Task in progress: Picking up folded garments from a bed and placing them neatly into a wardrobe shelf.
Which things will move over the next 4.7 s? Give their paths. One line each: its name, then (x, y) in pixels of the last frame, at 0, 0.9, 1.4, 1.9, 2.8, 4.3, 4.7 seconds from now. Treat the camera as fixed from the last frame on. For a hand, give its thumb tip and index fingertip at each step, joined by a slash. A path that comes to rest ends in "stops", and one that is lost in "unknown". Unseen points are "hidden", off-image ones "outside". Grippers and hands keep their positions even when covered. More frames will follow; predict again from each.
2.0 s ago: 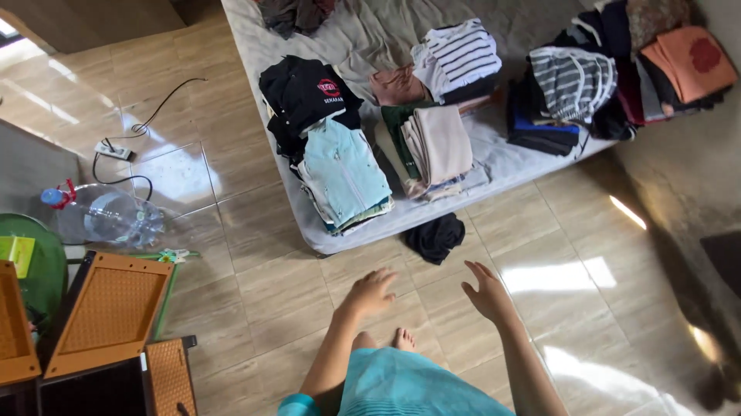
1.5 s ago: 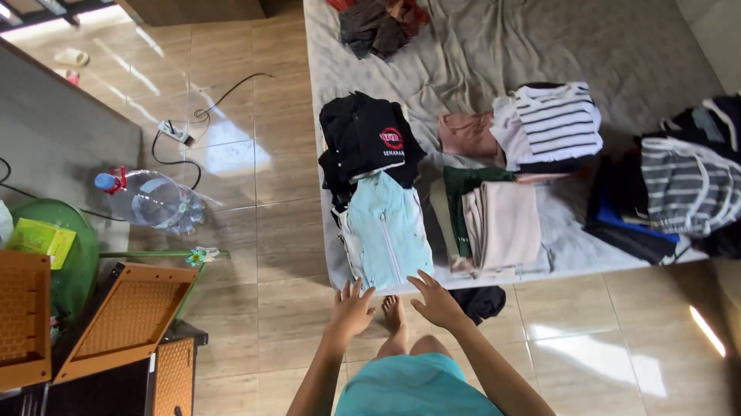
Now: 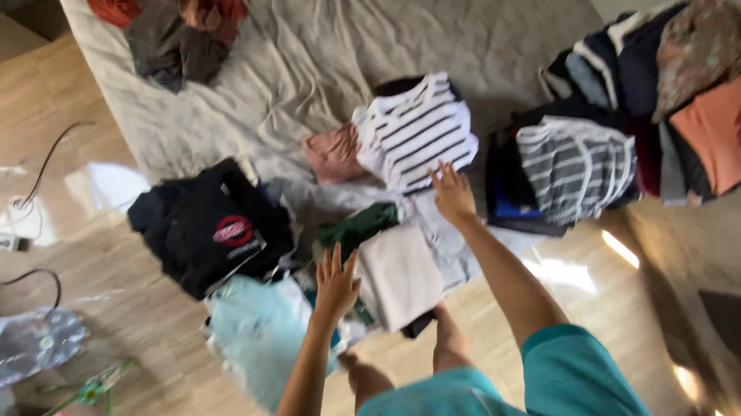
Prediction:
white shirt with black stripes: (420, 133) (416, 196) outside outside outside outside outside
left hand: (358, 280)/(356, 251) (414, 187)/(430, 187) outside outside outside outside outside
right hand: (437, 195)/(429, 170) (447, 223)/(417, 211) outside/(233, 415) outside outside outside outside

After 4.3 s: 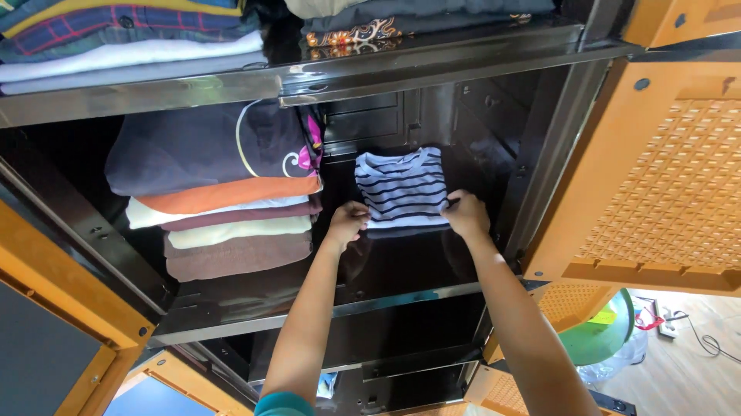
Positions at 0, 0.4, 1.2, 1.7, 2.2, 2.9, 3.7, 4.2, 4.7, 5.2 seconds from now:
white shirt with black stripes: (401, 188) (406, 188) (386, 198) (404, 197) (409, 198) (406, 199) (398, 198) hidden hidden hidden
left hand: (372, 218)/(368, 211) (371, 224)/(363, 209) (406, 233)/(396, 210) (382, 247)/(389, 232) (372, 243)/(377, 250) (408, 211)/(402, 206) (393, 214)/(394, 205) outside unknown
right hand: (444, 210)/(448, 199) (450, 213)/(450, 207) (421, 181)/(422, 172) (427, 239)/(417, 226) (447, 235)/(440, 237) (427, 212)/(428, 215) (430, 186)/(435, 166) outside unknown

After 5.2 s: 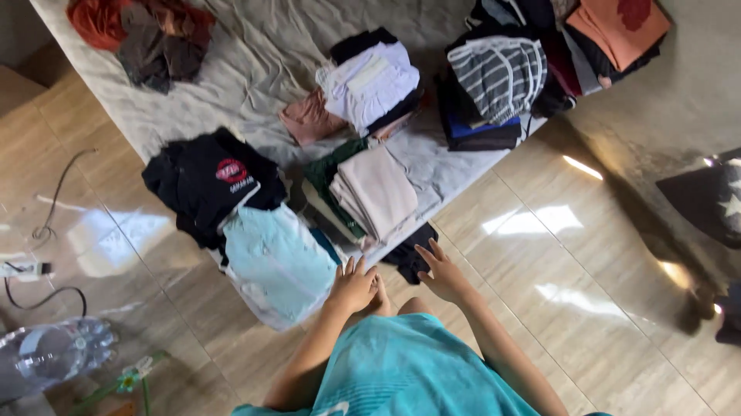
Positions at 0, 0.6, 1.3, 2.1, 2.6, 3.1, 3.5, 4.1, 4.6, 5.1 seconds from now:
pale lavender folded garment: (370, 84) (370, 84) (362, 73) (286, 111) (291, 134) stops
black folded garment: (362, 45) (362, 45) (362, 45) (362, 45) (362, 45) (372, 44) (380, 11) (383, 83) (319, 244) outside
left hand: (376, 287)/(376, 267) (384, 138)/(381, 110) (374, 142)/(364, 123) (376, 147)/(364, 128) (389, 131)/(380, 112) (403, 109)/(389, 100) (350, 52)/(373, 46) (380, 89)/(366, 86) (324, 285)/(257, 311) outside
right hand: (420, 272)/(414, 243) (397, 119)/(382, 108) (373, 77)/(354, 73) (330, 88)/(317, 72) (375, 98)/(359, 91) (367, 51)/(362, 52) (419, 2)/(401, 5) (414, 48)/(403, 57) (336, 211)/(293, 189) outside

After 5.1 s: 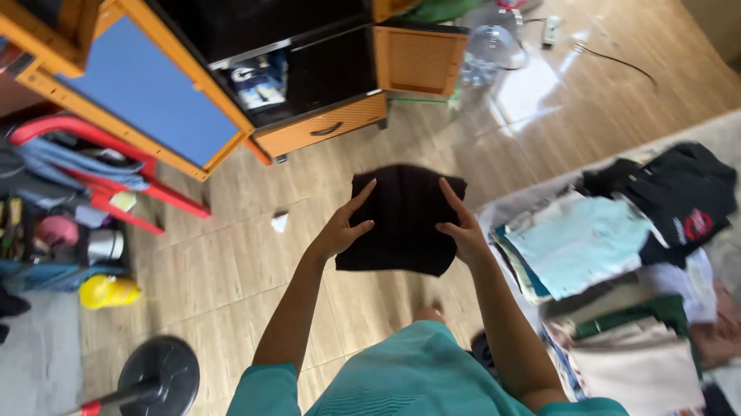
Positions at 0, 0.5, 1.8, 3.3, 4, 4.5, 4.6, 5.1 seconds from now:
black folded garment: (401, 220) outside outside outside outside outside outside outside
left hand: (378, 226)/(377, 184) (305, 91)/(298, 60) outside outside outside outside outside outside
right hand: (438, 226)/(447, 184) (362, 82)/(360, 45) outside outside outside outside outside outside

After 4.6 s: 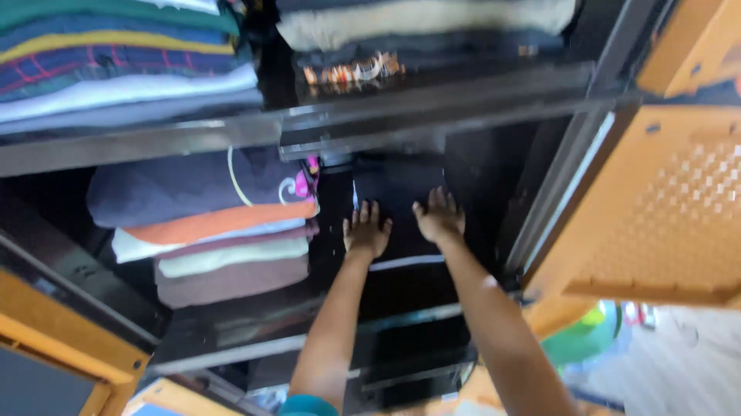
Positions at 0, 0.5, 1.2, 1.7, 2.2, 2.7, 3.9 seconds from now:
black folded garment: (399, 208) (409, 205) (414, 205) (454, 206) hidden hidden hidden
left hand: (385, 216)/(374, 203) (415, 243)/(406, 226) (406, 268)/(396, 241) (399, 303)/(404, 282) outside unknown
right hand: (413, 200)/(431, 189) (417, 228)/(431, 209) (411, 253)/(423, 224) (484, 309)/(488, 283) outside unknown

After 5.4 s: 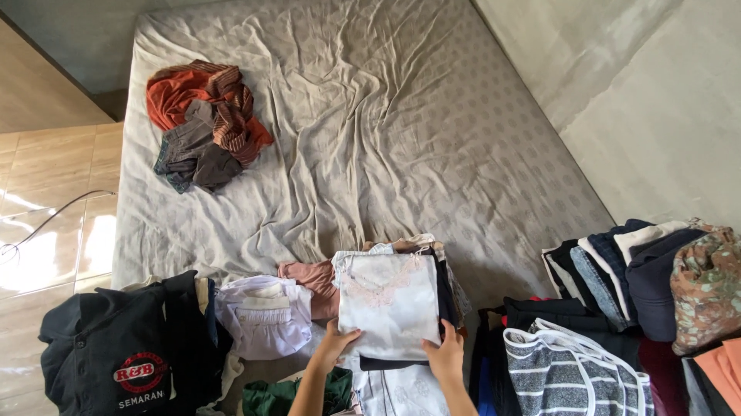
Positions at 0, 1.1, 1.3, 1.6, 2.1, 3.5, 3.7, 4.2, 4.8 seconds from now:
left hand: (361, 329)/(340, 320) (355, 306)/(356, 284) (355, 309)/(358, 285) (361, 320)/(361, 294) (360, 329)/(361, 294) unknown
right hand: (425, 338)/(443, 322) (415, 306)/(425, 278) (420, 306)/(416, 284) (426, 323)/(426, 292) (431, 325)/(424, 301) unknown

